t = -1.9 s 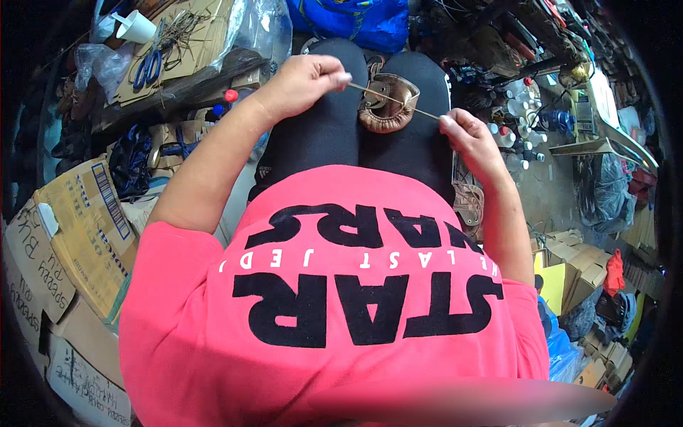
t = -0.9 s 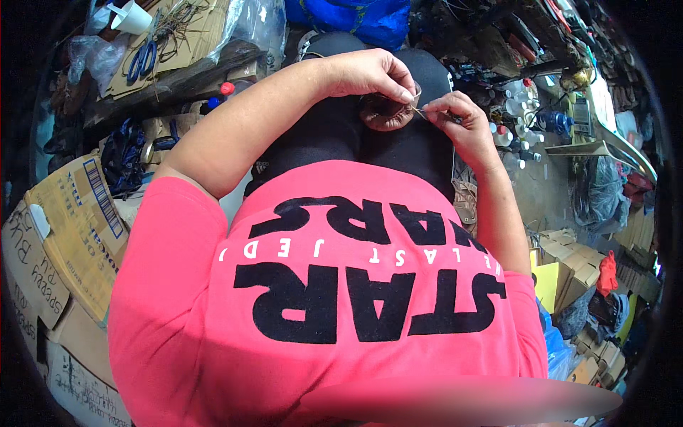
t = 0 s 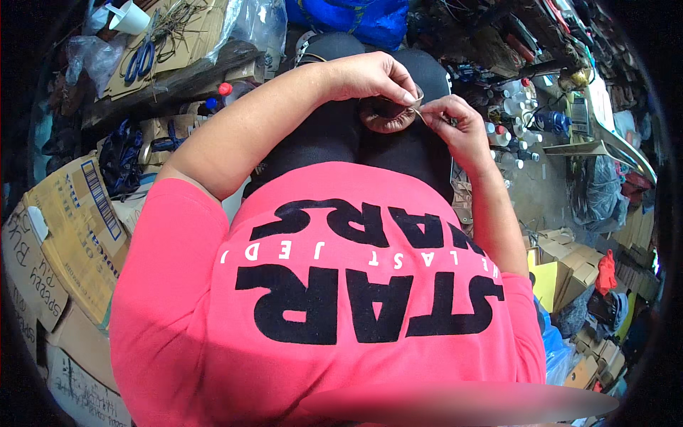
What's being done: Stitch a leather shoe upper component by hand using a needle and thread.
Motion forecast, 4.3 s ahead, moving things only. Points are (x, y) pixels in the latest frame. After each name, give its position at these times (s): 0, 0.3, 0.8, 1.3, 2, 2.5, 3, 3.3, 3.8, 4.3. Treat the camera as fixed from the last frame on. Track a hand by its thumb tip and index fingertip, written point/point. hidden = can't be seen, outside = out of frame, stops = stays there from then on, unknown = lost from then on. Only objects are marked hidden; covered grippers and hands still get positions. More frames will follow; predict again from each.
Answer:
long tan thread: (416, 109) (414, 111) (406, 124) (421, 115) (385, 83) (416, 101) (370, 87) (418, 108) (430, 126) (423, 122)
metal sewing needle: hidden hidden hidden hidden hidden hidden hidden hidden (431, 126) (424, 108)
left hand: (412, 104)/(411, 106) (405, 110)/(417, 110) (396, 111)/(412, 110) (389, 99)/(392, 80) (339, 33)/(343, 28) (355, 13)/(346, 47) (268, 23)/(275, 8) (406, 93)/(410, 83) (422, 109)/(412, 96) (410, 96)/(416, 98)
right hand: (427, 120)/(423, 112) (427, 126)/(425, 116) (427, 117)/(415, 115) (437, 100)/(428, 106) (427, 130)/(434, 120) (492, 96)/(485, 125) (505, 169)/(507, 155) (439, 112)/(442, 110) (442, 138)/(461, 149) (447, 127)/(437, 113)

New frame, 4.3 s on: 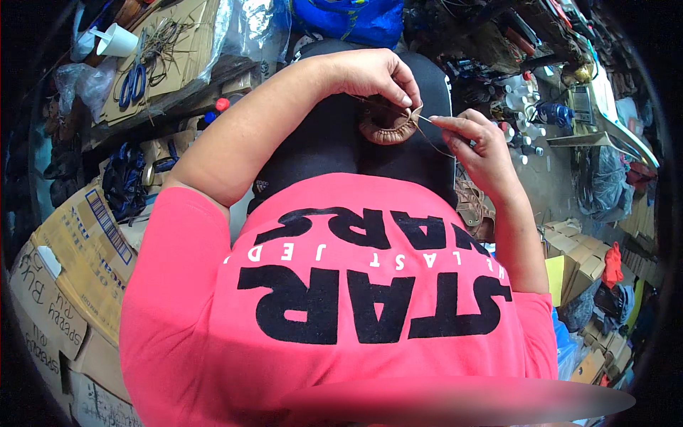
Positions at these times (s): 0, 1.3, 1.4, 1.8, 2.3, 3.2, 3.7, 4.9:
long tan thread: (424, 133) (421, 125) (422, 128) (410, 113) (399, 110) (419, 133) (415, 122) (427, 113)
left hand: (409, 107)/(415, 107) (404, 110)/(414, 107) (405, 111)/(414, 107) (397, 100)/(412, 91) (365, 104)/(375, 97) (388, 117)/(399, 112) (388, 117)/(397, 109) (397, 112)/(400, 106)
right hand: (449, 138)/(438, 123) (434, 128)/(426, 118) (437, 125)/(429, 116) (427, 130)/(423, 119) (432, 143)/(421, 126) (442, 138)/(418, 120) (424, 131)/(416, 114) (457, 111)/(460, 107)

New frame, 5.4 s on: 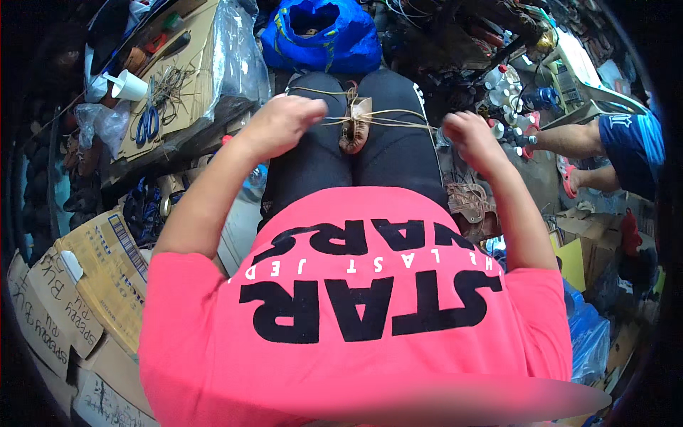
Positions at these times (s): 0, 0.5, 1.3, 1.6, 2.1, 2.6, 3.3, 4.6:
brown leather shoe upper: (356, 124) (354, 121) (372, 118) (372, 118) (372, 127) (372, 133) (369, 137) (358, 124)
long tan thread: (390, 118) (384, 114) (366, 117) (361, 108) (392, 121) (382, 126) (377, 130) (386, 119)
left hand: (320, 118)/(323, 116) (300, 128)/(301, 124) (141, 119)/(138, 114) (105, 120)/(100, 113) (379, 119)/(377, 113) (381, 123)/(387, 121) (376, 128)/(384, 124) (292, 56)/(294, 88)
right hand: (444, 128)/(443, 126) (498, 73)/(491, 81) (533, 161)/(531, 157) (554, 195)/(553, 190) (404, 118)/(401, 111) (402, 132)/(398, 125) (400, 136)/(389, 127) (455, 88)/(454, 115)

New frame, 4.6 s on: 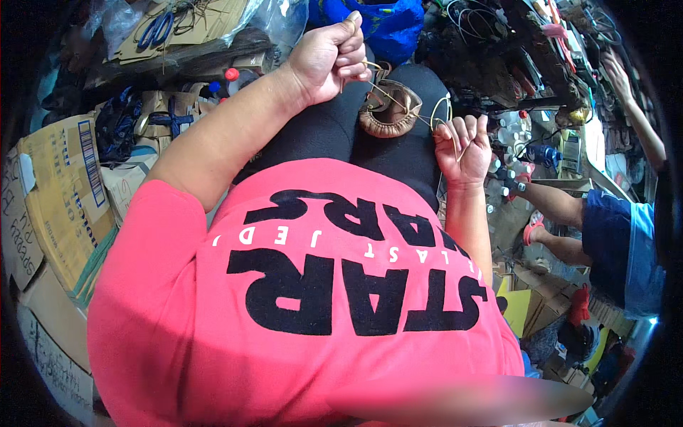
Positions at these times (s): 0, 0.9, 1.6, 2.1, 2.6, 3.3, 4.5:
brown leather shoe upper: (390, 108) (393, 111) (390, 126) (420, 134) (431, 166) (443, 126) (405, 82)
long tan thread: (415, 114) (391, 104) (321, 76) (338, 79) (296, 77) hidden (346, 47)
left hand: (353, 12)/(341, 45) (359, 136)/(374, 122) (364, 145)/(369, 130) (382, 145)/(404, 136) (378, 135)/(427, 108) (393, 82)/(399, 72) (391, 139)/(397, 116)
right hand: (487, 115)/(476, 139) (418, 105)/(414, 87) (404, 132)/(417, 129) (439, 148)/(445, 152) (462, 172)/(462, 175) (466, 152)/(467, 159) (422, 112)/(428, 120)

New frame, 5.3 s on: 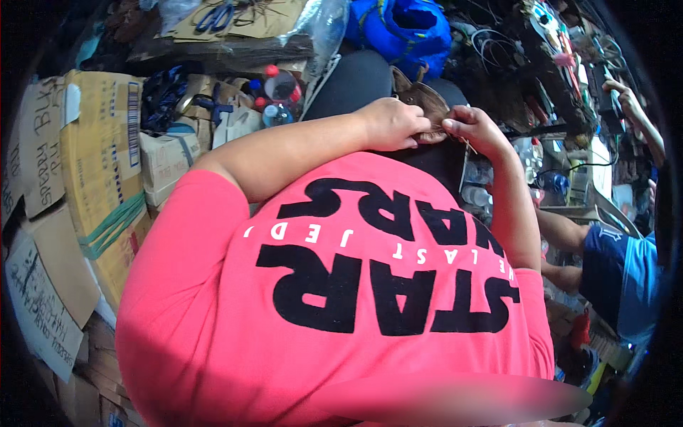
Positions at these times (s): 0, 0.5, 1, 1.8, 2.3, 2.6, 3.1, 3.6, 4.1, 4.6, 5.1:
brown leather shoe upper: (426, 109) (410, 98) (416, 97) (416, 97) (413, 116) (412, 116) (415, 124) (415, 121) (429, 114) (416, 117) (414, 123)
long tan thread: hidden hidden (360, 103) (371, 112) (434, 135) (431, 132) (436, 138) (428, 132) (429, 137) (411, 122) (423, 136)
right hand: (442, 125)/(443, 129) (437, 112)/(442, 128) (499, 140)/(495, 140) (459, 133)/(455, 129) (450, 136)/(448, 128) (444, 138)/(444, 130) (453, 144)/(444, 131) (443, 138)/(441, 129) (450, 151)/(443, 136) (441, 157)/(435, 137) (453, 152)/(437, 134)

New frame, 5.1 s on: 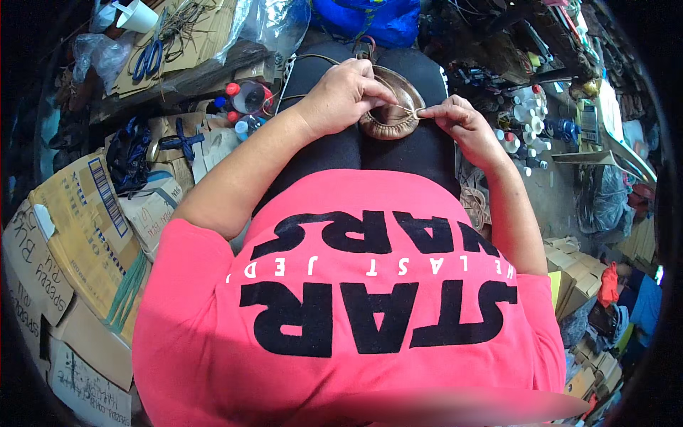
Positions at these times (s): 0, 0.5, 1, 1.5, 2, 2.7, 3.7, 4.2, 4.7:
long tan thread: (409, 113) (408, 114) (408, 108) (415, 106) (423, 113) (429, 125) (405, 108) (405, 113) (382, 90)
left hand: (380, 104)/(391, 100) (378, 103)/(391, 102) (387, 106)/(402, 103) (401, 107)/(404, 102) (388, 103)/(386, 98) (402, 106)/(402, 103) (293, 87)/(299, 84) (278, 82)/(278, 94) unknown
right hand: (445, 130)/(422, 114) (440, 128)/(421, 114) (430, 127)/(419, 111) (421, 115)/(421, 108) (436, 124)/(438, 117) (453, 148)/(459, 147) (479, 136)/(476, 134) (513, 114)/(497, 124) (546, 215)/(544, 206)

